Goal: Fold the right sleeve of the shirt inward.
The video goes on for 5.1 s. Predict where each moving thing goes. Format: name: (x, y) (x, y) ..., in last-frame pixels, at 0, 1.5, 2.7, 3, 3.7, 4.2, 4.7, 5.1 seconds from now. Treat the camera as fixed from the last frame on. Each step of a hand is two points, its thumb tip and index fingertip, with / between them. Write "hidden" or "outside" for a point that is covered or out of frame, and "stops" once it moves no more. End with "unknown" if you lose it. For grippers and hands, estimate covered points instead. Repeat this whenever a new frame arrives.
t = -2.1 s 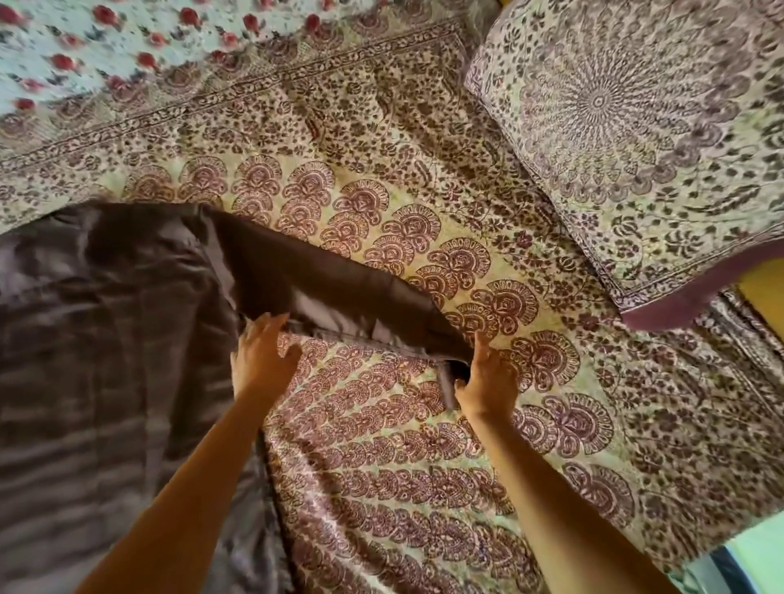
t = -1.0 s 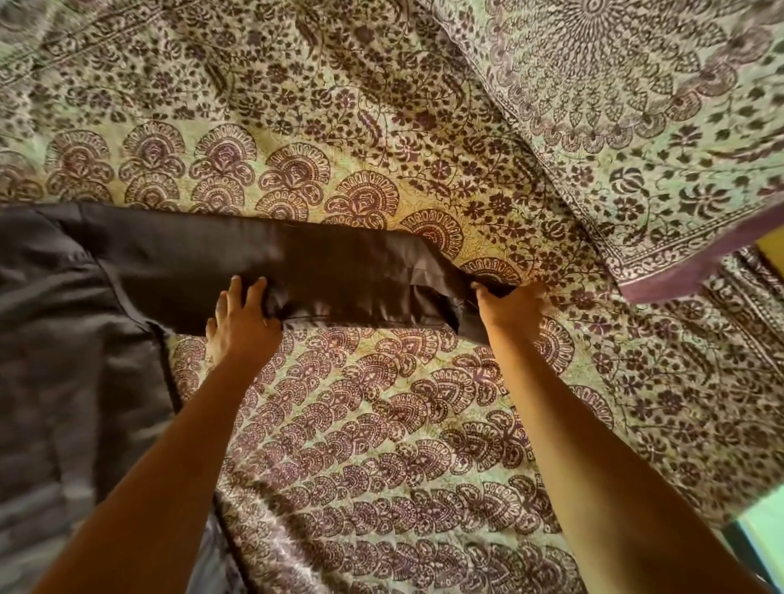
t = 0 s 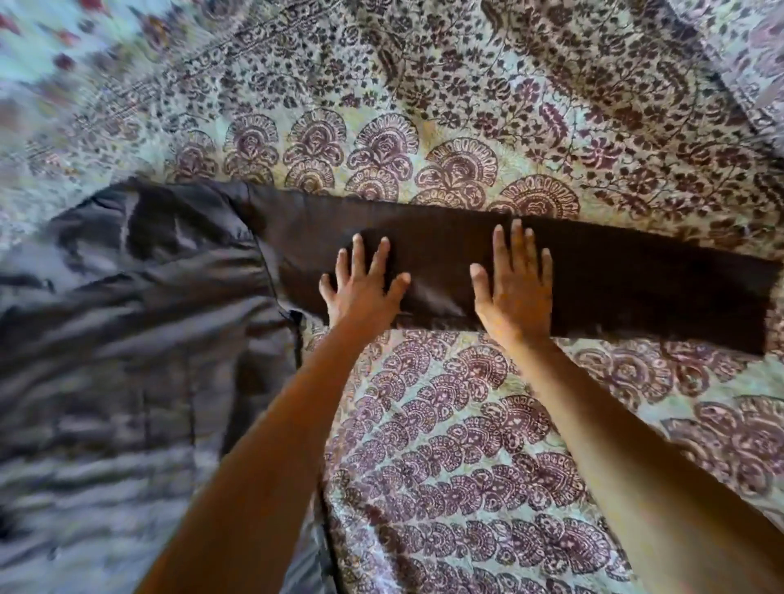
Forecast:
dark brown long-sleeved shirt: (110, 392) (137, 399) (233, 365) (232, 362) (170, 465) stops
left hand: (401, 271)/(382, 238) (310, 243)/(288, 213) (531, 240)/(513, 201) (531, 239)/(512, 201) (532, 256)/(509, 198) outside/(192, 512) unknown
right hand: (476, 265)/(498, 230) (356, 268)/(369, 226) (646, 253)/(667, 216) (654, 242)/(685, 203) (650, 260)/(702, 215) outside/(562, 503) unknown

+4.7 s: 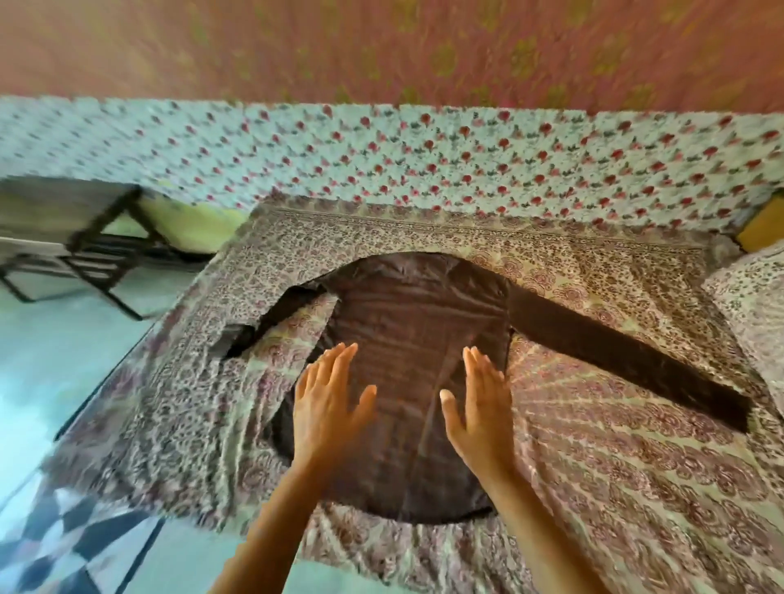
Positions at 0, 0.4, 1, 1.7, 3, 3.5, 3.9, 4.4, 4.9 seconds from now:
dark brown long-sleeved shirt: (410, 367) (410, 367) (410, 367) (422, 359) (385, 336) (352, 321) (338, 308) (308, 285) (356, 301)
left hand: (373, 385)/(354, 347) (204, 380)/(187, 347) (181, 311)/(172, 293) (217, 320)/(221, 314) (219, 368)/(215, 335) (174, 310)/(168, 312) (166, 297)/(173, 289) (186, 286)/(188, 272) (280, 273)/(284, 264)
right hand: (446, 387)/(465, 352) (265, 357)/(288, 320) (239, 305)/(259, 288) (237, 320)/(251, 311) (241, 298)/(243, 310) (243, 304)/(252, 295) (263, 303)/(264, 297) (256, 303)/(262, 290) (310, 276)/(323, 272)

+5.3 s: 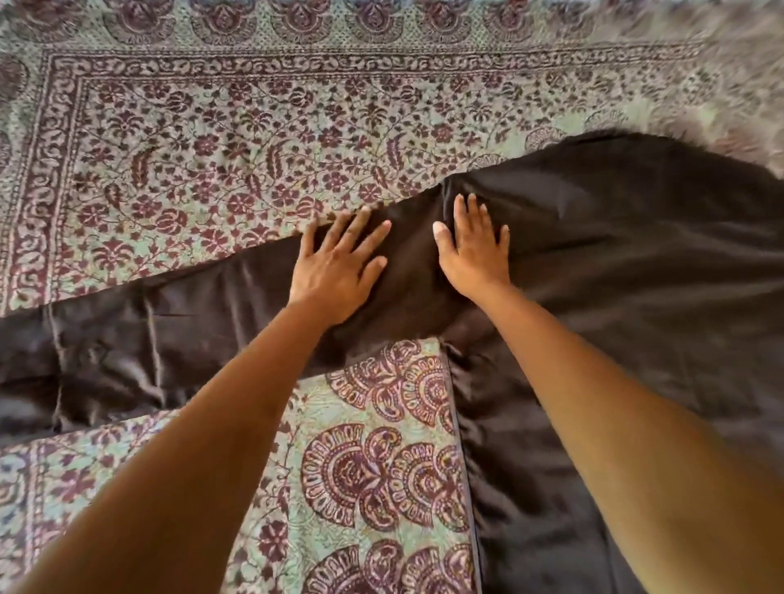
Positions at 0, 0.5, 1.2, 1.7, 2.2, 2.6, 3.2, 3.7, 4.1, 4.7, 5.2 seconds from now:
dark brown long-sleeved shirt: (649, 367) (653, 372) (654, 383) (648, 385) (586, 355) (547, 346) (474, 331) (404, 275) (407, 274) (414, 270) (712, 473)
left hand: (385, 256)/(385, 221) (364, 238)/(360, 203) (422, 205)/(414, 170) (294, 252)/(280, 214) (270, 307)/(257, 263) (199, 298)/(168, 258) (86, 331)/(58, 288) (15, 350)/outside (21, 353)/outside (46, 350)/(15, 308) (32, 381)/(11, 342)
right hand: (438, 224)/(458, 195) (462, 208)/(467, 179) (496, 251)/(513, 216) (494, 253)/(515, 221) (379, 292)/(394, 252) (288, 318)/(306, 266) (233, 325)/(260, 271) (181, 335)/(199, 282) (179, 335)/(200, 282) (181, 337)/(200, 283) (182, 331)/(213, 283)

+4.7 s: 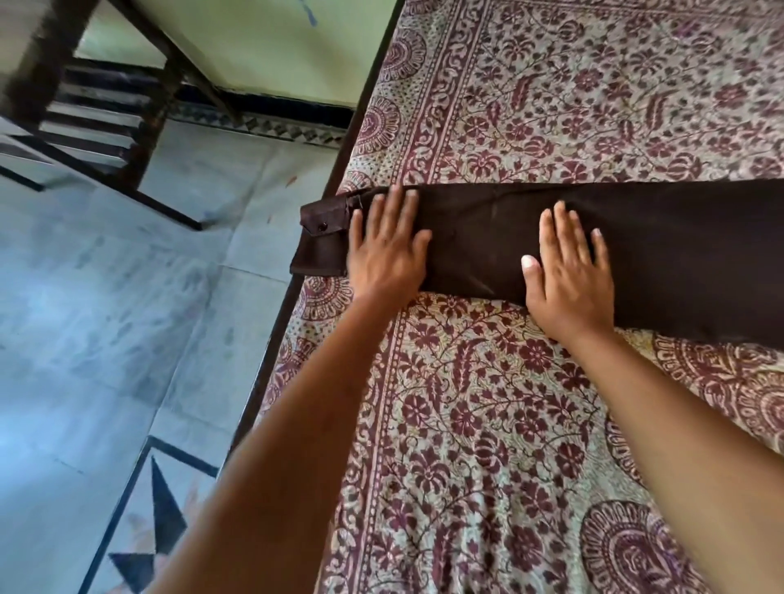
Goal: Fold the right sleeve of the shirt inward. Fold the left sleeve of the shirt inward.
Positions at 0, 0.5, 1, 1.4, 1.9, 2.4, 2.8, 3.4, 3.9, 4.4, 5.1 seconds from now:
dark brown long-sleeved shirt: (735, 276) outside outside outside outside outside outside outside outside outside outside
left hand: (422, 230)/(409, 189) (449, 251)/(428, 215) outside outside outside outside outside outside outside outside outside
right hand: (528, 258)/(548, 215) (562, 253)/(587, 219) outside outside outside outside outside outside outside outside outside

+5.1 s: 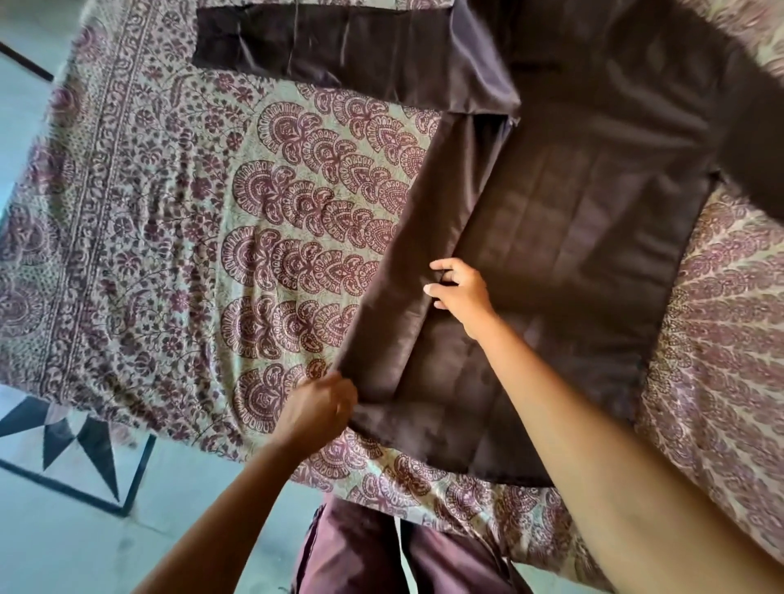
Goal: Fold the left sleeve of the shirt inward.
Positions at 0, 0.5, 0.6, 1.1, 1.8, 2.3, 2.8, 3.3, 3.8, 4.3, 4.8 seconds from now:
dark brown long-sleeved shirt: (539, 227) (535, 231) (535, 233) (534, 226) (523, 198) (524, 199) (566, 227) (543, 215) (540, 208) (550, 210) (555, 214)
left hand: (347, 400)/(348, 404) (321, 362)/(317, 371) (338, 369)/(329, 373) (331, 344)/(308, 347) (270, 46)/(274, 65) outside (537, 68)/(532, 80) outside outside (500, 99)/(503, 69) (462, 195)/(467, 163)
right hand: (427, 289)/(429, 268) (410, 344)/(417, 336) (411, 344)/(413, 336) (410, 322)/(426, 314) (423, 133)/(446, 96) outside outside (614, 55)/(613, 31) (609, 26)/(620, 36) (585, 124)/(615, 100) (481, 216)/(485, 193)

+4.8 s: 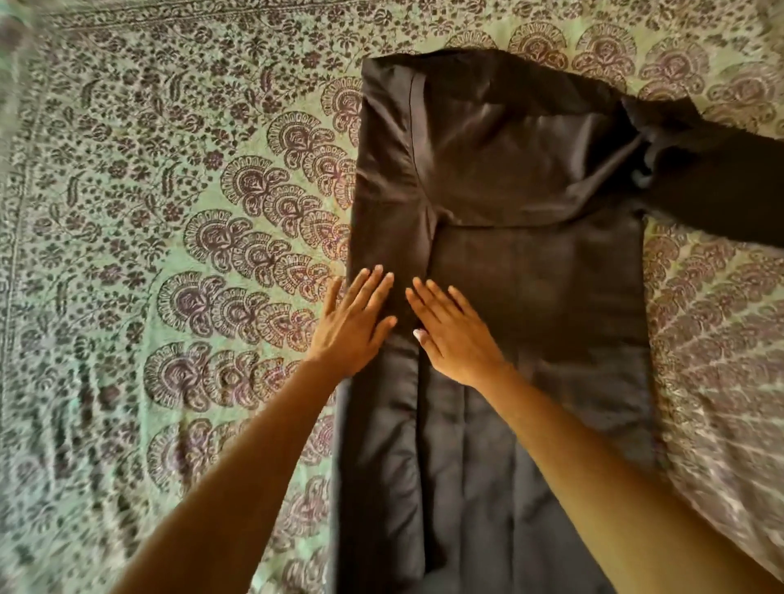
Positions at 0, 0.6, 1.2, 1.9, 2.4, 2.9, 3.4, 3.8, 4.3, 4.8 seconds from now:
dark brown long-sleeved shirt: (496, 306) (492, 323) (484, 337) (488, 326) (488, 326) (505, 289) (520, 278) (501, 295) (495, 327) (495, 323)
left hand: (392, 318)/(388, 278) (375, 457)/(391, 410) outside/(411, 546) (404, 552)/(417, 522) (501, 272)/(504, 260) (593, 141)/(592, 139) (475, 91)/(510, 109) (323, 329)/(313, 326) (375, 463)/(356, 482) (378, 512)/(356, 530)
right hand: (421, 331)/(418, 299) (413, 333)/(408, 287) (411, 365)/(406, 321) (417, 361)/(415, 320) (594, 262)/(605, 238) (646, 151)/(701, 136) (552, 200)/(521, 166) (458, 270)/(435, 236) (439, 376)/(478, 352) (452, 422)/(477, 397)

